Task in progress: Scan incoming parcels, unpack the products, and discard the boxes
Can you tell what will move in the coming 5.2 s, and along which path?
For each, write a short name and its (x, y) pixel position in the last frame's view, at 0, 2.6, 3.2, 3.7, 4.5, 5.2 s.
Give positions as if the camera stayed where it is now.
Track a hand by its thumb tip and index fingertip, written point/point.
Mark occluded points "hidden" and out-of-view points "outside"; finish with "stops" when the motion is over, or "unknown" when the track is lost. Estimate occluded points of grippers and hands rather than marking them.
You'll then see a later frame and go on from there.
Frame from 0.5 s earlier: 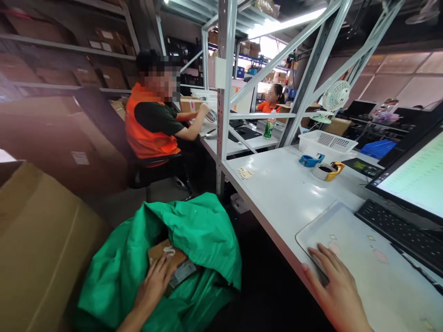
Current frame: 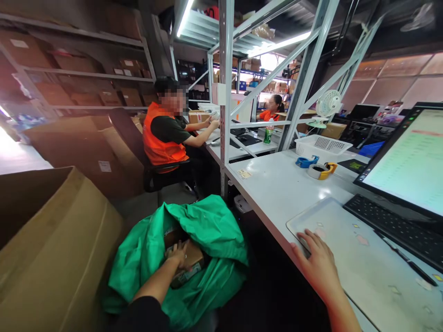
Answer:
brown cardboard parcel box: (184, 253) (365, 237) (357, 232) (353, 232) hidden (419, 263)
left hand: (187, 272)/(189, 241) (339, 254)/(314, 198) stops
right hand: (294, 242)/(297, 235) outside outside outside outside outside

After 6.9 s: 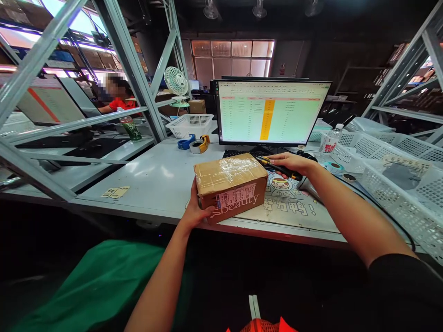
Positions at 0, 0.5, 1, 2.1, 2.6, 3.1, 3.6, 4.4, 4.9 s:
black and yellow utility knife: (280, 170) (279, 168) (307, 177) (319, 169) (283, 195) (322, 203) stops
left hand: (215, 206)/(197, 177) (214, 206)/(196, 179) (216, 207)/(197, 177) (201, 206)/(196, 172) (240, 191)/(232, 180) (237, 188)/(230, 183) (239, 189)/(232, 183) (231, 171)/(221, 173) (253, 164)/(236, 174)
right hand: (268, 164)/(261, 158) (265, 164)/(258, 159) (292, 170)/(286, 167) (300, 175)/(303, 178) (284, 196)/(282, 189) (233, 172)/(238, 164) (234, 153)/(242, 158) (234, 151)/(242, 154) (237, 151)/(242, 153)

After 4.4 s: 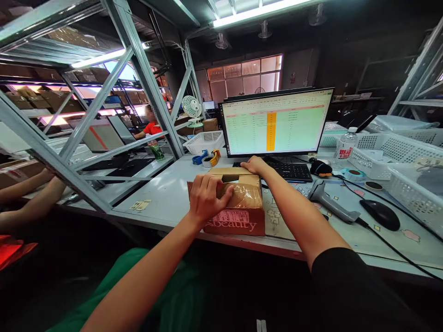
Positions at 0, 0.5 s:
left hand: (229, 185)/(221, 187) (249, 177)/(235, 187)

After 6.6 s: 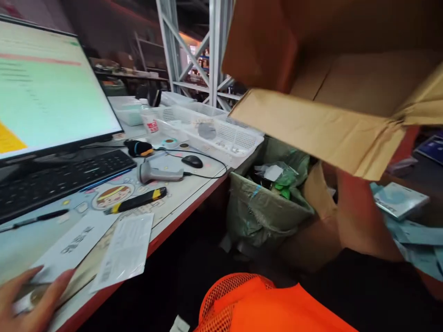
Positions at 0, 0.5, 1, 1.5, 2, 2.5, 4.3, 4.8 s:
small bottle with white cap: hidden hidden hidden (5, 296) outside (1, 241) stops
white packet with large black characters: hidden hidden hidden (73, 249) (67, 241) stops
white sachet with fine print and barcode: (125, 249) (125, 249) (125, 249) (128, 252) (121, 242) (113, 251) (113, 244) (113, 244)

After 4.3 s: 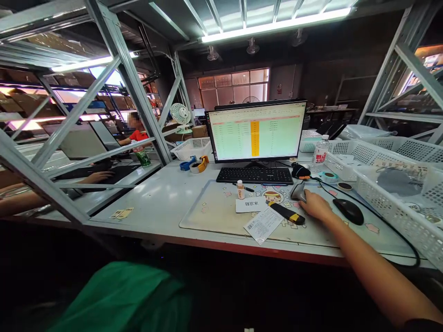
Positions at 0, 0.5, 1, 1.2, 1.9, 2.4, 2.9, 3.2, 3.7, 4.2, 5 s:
gray barcode scanner: (303, 195) (308, 200) (308, 200) (308, 200) (308, 200) (306, 197) (285, 187) (279, 188) (280, 190) (267, 211) (303, 204)
right hand: (297, 201)/(302, 196) (336, 203)/(339, 194) (342, 206)/(342, 199) (343, 206)/(343, 199) (343, 205)/(344, 198) (307, 206)/(311, 196) (285, 199)/(290, 198) (281, 199)/(282, 196) (282, 200)/(284, 199) (271, 220)/(277, 218) (312, 200)/(315, 192)

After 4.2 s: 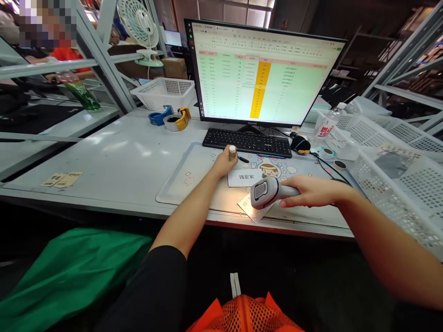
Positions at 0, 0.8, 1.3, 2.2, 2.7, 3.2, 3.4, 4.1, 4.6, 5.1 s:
gray barcode scanner: (271, 192) (298, 180) stops
left hand: (236, 159)/(237, 150) (236, 159)/(234, 154) (236, 158)/(233, 154) (237, 158)/(233, 155) (237, 158)/(233, 154) (236, 158)/(233, 154) (236, 158)/(233, 154) (237, 158)/(233, 152) (267, 158)/(268, 153) (284, 157)/(281, 148)
right hand: (280, 206)/(282, 201) (310, 178)/(312, 169) (332, 186)/(333, 178) stops

